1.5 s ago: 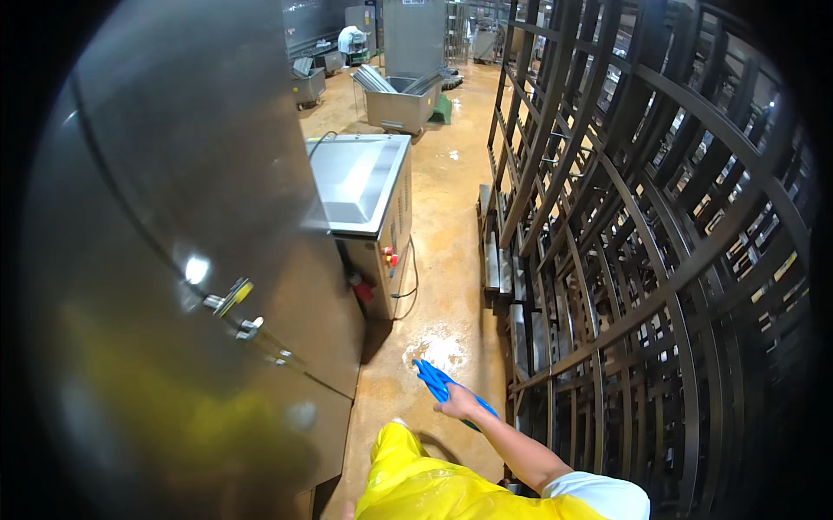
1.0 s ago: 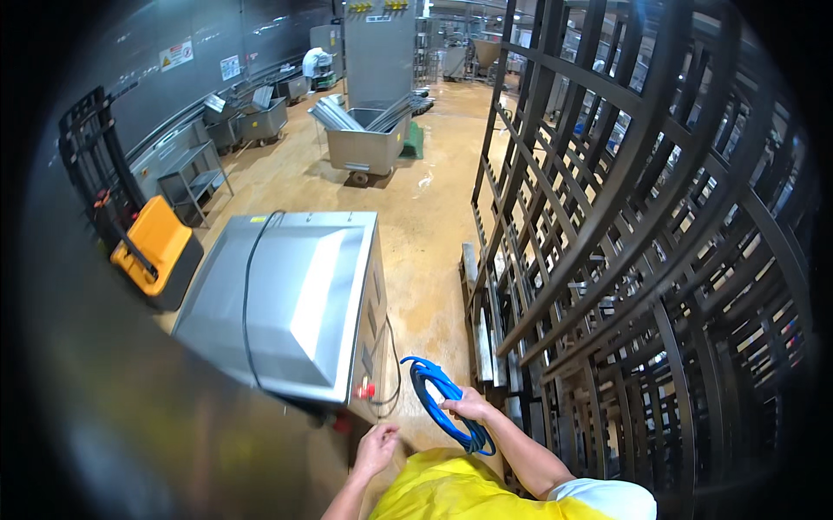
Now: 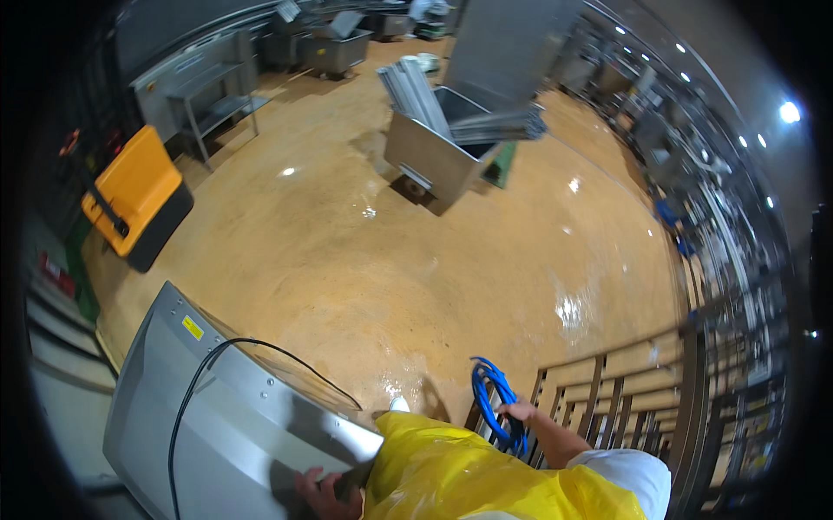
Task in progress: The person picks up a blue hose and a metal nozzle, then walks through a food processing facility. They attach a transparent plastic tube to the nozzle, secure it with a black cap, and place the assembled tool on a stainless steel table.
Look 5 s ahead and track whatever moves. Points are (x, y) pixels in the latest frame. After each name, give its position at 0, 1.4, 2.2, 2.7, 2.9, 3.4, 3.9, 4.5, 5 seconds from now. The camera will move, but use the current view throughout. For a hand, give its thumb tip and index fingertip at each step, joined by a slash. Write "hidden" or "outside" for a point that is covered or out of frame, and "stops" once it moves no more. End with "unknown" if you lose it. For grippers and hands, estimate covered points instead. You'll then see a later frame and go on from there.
coiled blue hose: (497, 408) (323, 29) (328, 3) outside outside outside outside outside outside
left hand: (349, 485)/(337, 477) (323, 25)/(325, 28) (333, 3)/(335, 4) outside outside outside outside outside outside
right hand: (495, 410)/(500, 413) (381, 14)/(380, 14) (365, 40)/(367, 43) (376, 34)/(377, 36) (378, 15)/(377, 17) (399, 25)/(398, 25) (416, 16)/(415, 16) (427, 18)/(427, 18) (433, 15)/(433, 16)

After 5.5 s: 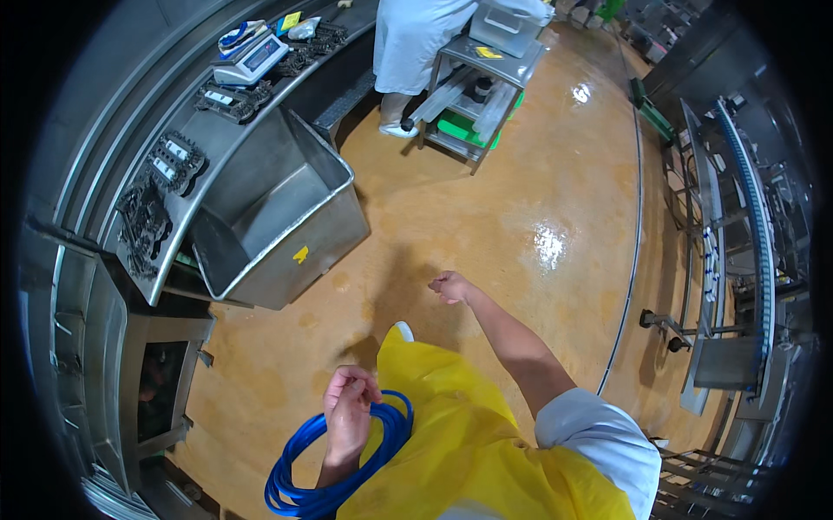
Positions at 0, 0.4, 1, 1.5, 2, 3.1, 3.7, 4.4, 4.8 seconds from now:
coiled blue hose: (338, 458) (376, 171) (430, 58) (442, 34) (446, 32) (471, 49) (310, 58) (340, 56) (327, 54)
long clear plastic tube case: (436, 100) (436, 100) (432, 88) (481, 92) (532, 108) (438, 34) (279, 2) (312, 56) (324, 54)
long metal lance rod: hidden hidden hidden hidden hidden hidden (421, 39) (391, 31) outside
left hand: (359, 384)/(364, 378) (372, 156)/(374, 161) (410, 48)/(413, 57) (429, 25)/(424, 28) (517, 58)/(534, 31) outside outside outside/(352, 3) outside
right hand: (428, 285)/(432, 286) (417, 142)/(422, 151) (415, 85)/(417, 89) (479, 113)/(481, 114) (636, 149)/(626, 142) (528, 90)/(528, 74) (534, 176)/(531, 166) (454, 141)/(452, 130) (467, 113)/(473, 109)

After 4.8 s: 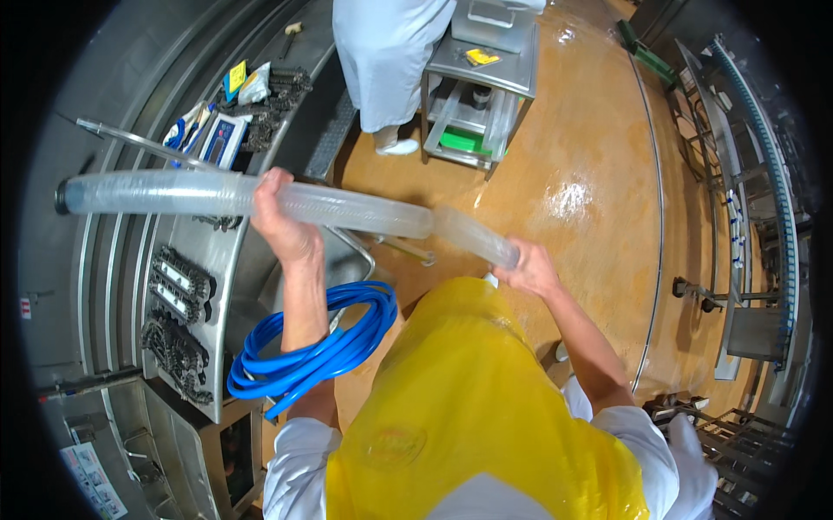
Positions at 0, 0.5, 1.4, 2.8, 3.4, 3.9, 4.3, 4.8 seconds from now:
coiled blue hose: (312, 344) (345, 349) (306, 336) (414, 134) (413, 155) (381, 152) (386, 227) (382, 270)
long clear plastic tube case: (286, 203) (315, 210) (497, 250) (435, 116) stops
long metal lance rod: (260, 186) (308, 205) (249, 235) (419, 96) (366, 146) (331, 152) (382, 121) (437, 141)
short clear container with black base: (480, 99) (480, 99) (480, 99) hidden hidden (463, 103) (438, 140) (427, 210)
black screw cap: hidden hidden hidden hidden hidden (476, 91) (464, 109) (465, 184)
left hand: (262, 180)/(275, 173) (275, 182)/(285, 180) (245, 213)/(241, 200) (444, 131)/(443, 128) (423, 147)/(428, 166) (386, 144)/(398, 158) (408, 172)/(414, 167) (437, 230)/(424, 201)
right hand: (501, 271)/(505, 254) (511, 271)/(513, 254) (527, 353)/(532, 335) (419, 90)/(415, 100) (483, 92)/(492, 86) (468, 93)/(477, 83) (463, 130)/(449, 93) (452, 199)/(452, 169)

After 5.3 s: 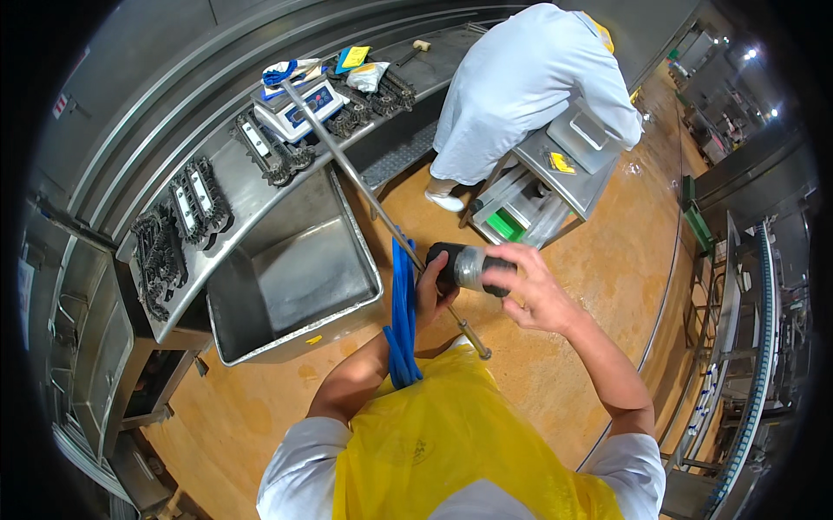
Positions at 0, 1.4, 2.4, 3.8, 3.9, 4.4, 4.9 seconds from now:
coiled blue hose: (402, 315) (440, 292) (411, 290) (428, 292) (422, 291) (506, 242) (578, 179)
long metal lance rod: (383, 214) (420, 202) (421, 228) (441, 235) (437, 236) (510, 207) (568, 163)
short clear container with black base: (453, 265) (608, 253) (531, 250) (546, 253) (547, 249) (603, 198) (594, 170)
black screw cap: (498, 276) (559, 267) (584, 308) (582, 308) (579, 310) (600, 248) (607, 181)
shiny metal nozzle head: hidden hidden (483, 272) (574, 269) (577, 271) (600, 225) (596, 169)
small cream nozzle fitting: hidden hidden hidden (491, 267) (485, 263) (539, 223) (556, 203)
left hand: (441, 251)/(457, 266) (461, 248)/(477, 252) (445, 232)/(485, 234) (458, 236)/(496, 255) (452, 233)/(491, 250) (515, 200)/(547, 214) (568, 160)/(580, 172)
right hand: (501, 298)/(490, 268) (557, 292)/(542, 268) (577, 309)/(568, 285) (592, 274)/(572, 264) (594, 281)/(575, 270) (605, 229)/(597, 233) (598, 169)/(597, 175)

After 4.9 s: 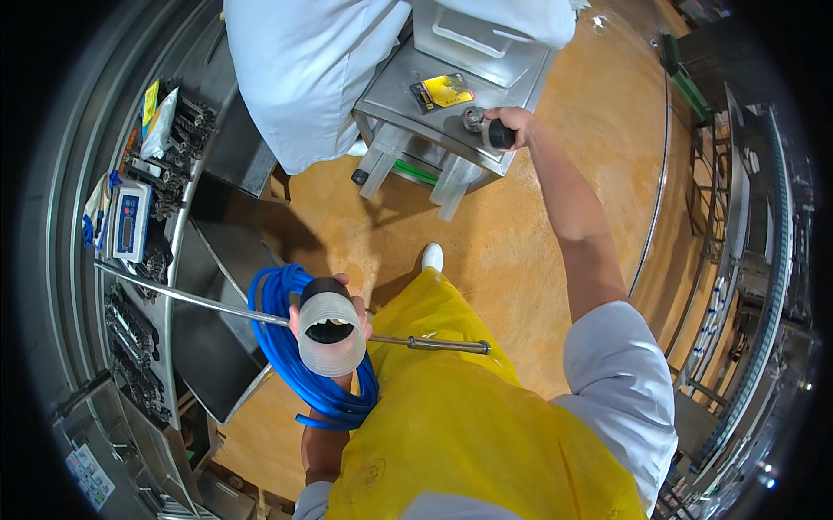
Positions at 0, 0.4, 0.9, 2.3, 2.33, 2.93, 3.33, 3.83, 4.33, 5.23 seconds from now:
coiled blue hose: (310, 348) (328, 318) (297, 360) (287, 359) (287, 358) (293, 353) (293, 364) (290, 381) (289, 373) (318, 320)
long metal lance rod: (286, 322) (302, 288) (269, 317) (240, 287) (240, 286) (237, 283) (233, 296) (229, 316) (225, 303) (280, 283)
short clear container with black base: (329, 328) (339, 292) (330, 312) (334, 312) (335, 311) (340, 309) (335, 316) (330, 339) (328, 327) (334, 268)
black screw cap: (501, 133) (512, 109) (482, 119) (482, 119) (482, 119) (482, 119) (482, 119) (482, 119) (482, 119) (504, 93)
small cream nozzle fitting: (333, 294) (346, 285) (363, 274) hidden hidden hidden hidden hidden hidden (473, 95)
left hand: (289, 306)/(343, 278) (299, 274)/(354, 242) (280, 304)/(316, 277) (301, 300)/(324, 296) (302, 299)/(325, 296) (306, 301)/(331, 282) (301, 308)/(324, 303) (293, 332)/(315, 321) (291, 320)/(314, 310) (289, 264)/(332, 235)
right hand: (481, 114)/(484, 121) (501, 78)/(524, 86) (436, 210)/(425, 199) (389, 339)/(395, 335) (390, 338)/(396, 334) (401, 332)/(393, 319) (375, 340)/(349, 323) (364, 363)/(339, 345) (381, 358)/(363, 335) (503, 106)/(499, 76)

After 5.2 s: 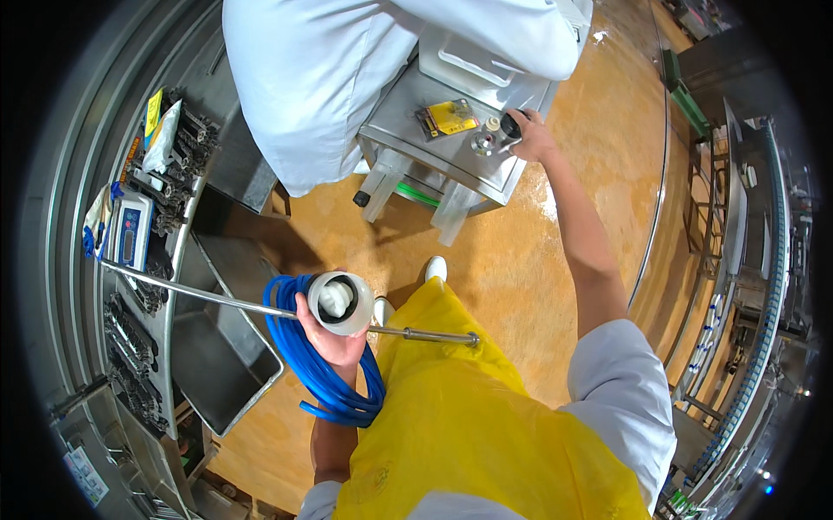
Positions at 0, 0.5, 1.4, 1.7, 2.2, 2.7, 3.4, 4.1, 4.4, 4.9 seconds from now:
coiled blue hose: (323, 351) (310, 377) (290, 390) (272, 404) (264, 399) (261, 392) (274, 376) (276, 326) (280, 318) (262, 342)
long metal lance rod: (286, 313) (280, 336) (237, 329) (211, 336) (208, 328) (211, 327) (224, 310) (241, 330) (236, 317) (202, 334)
short clear container with black base: (340, 302) (344, 328) (324, 332) (302, 359) (290, 360) (290, 355) (300, 336) hidden hidden hidden
black screw cap: (512, 126) (521, 141) (347, 385) (346, 379) (320, 384) (323, 371) (322, 350) hidden hidden hidden
left hand: (295, 296)/(338, 269) (298, 315)/(339, 309) (290, 335)/(320, 330) (278, 361)/(292, 353) (273, 362)/(279, 353) (271, 354)/(273, 343) (285, 340)/(278, 315) (244, 319)/(283, 300) (244, 306)/(287, 283) (234, 319)/(279, 295)
right hand: (510, 139)/(507, 109) (507, 160)/(516, 134) (371, 388)/(339, 347) (342, 372)/(369, 354) (323, 387)/(330, 348) (325, 378)/(331, 337) (313, 333)/(322, 343) (403, 163)/(414, 153) (421, 180)/(435, 167) (488, 135)/(479, 141)

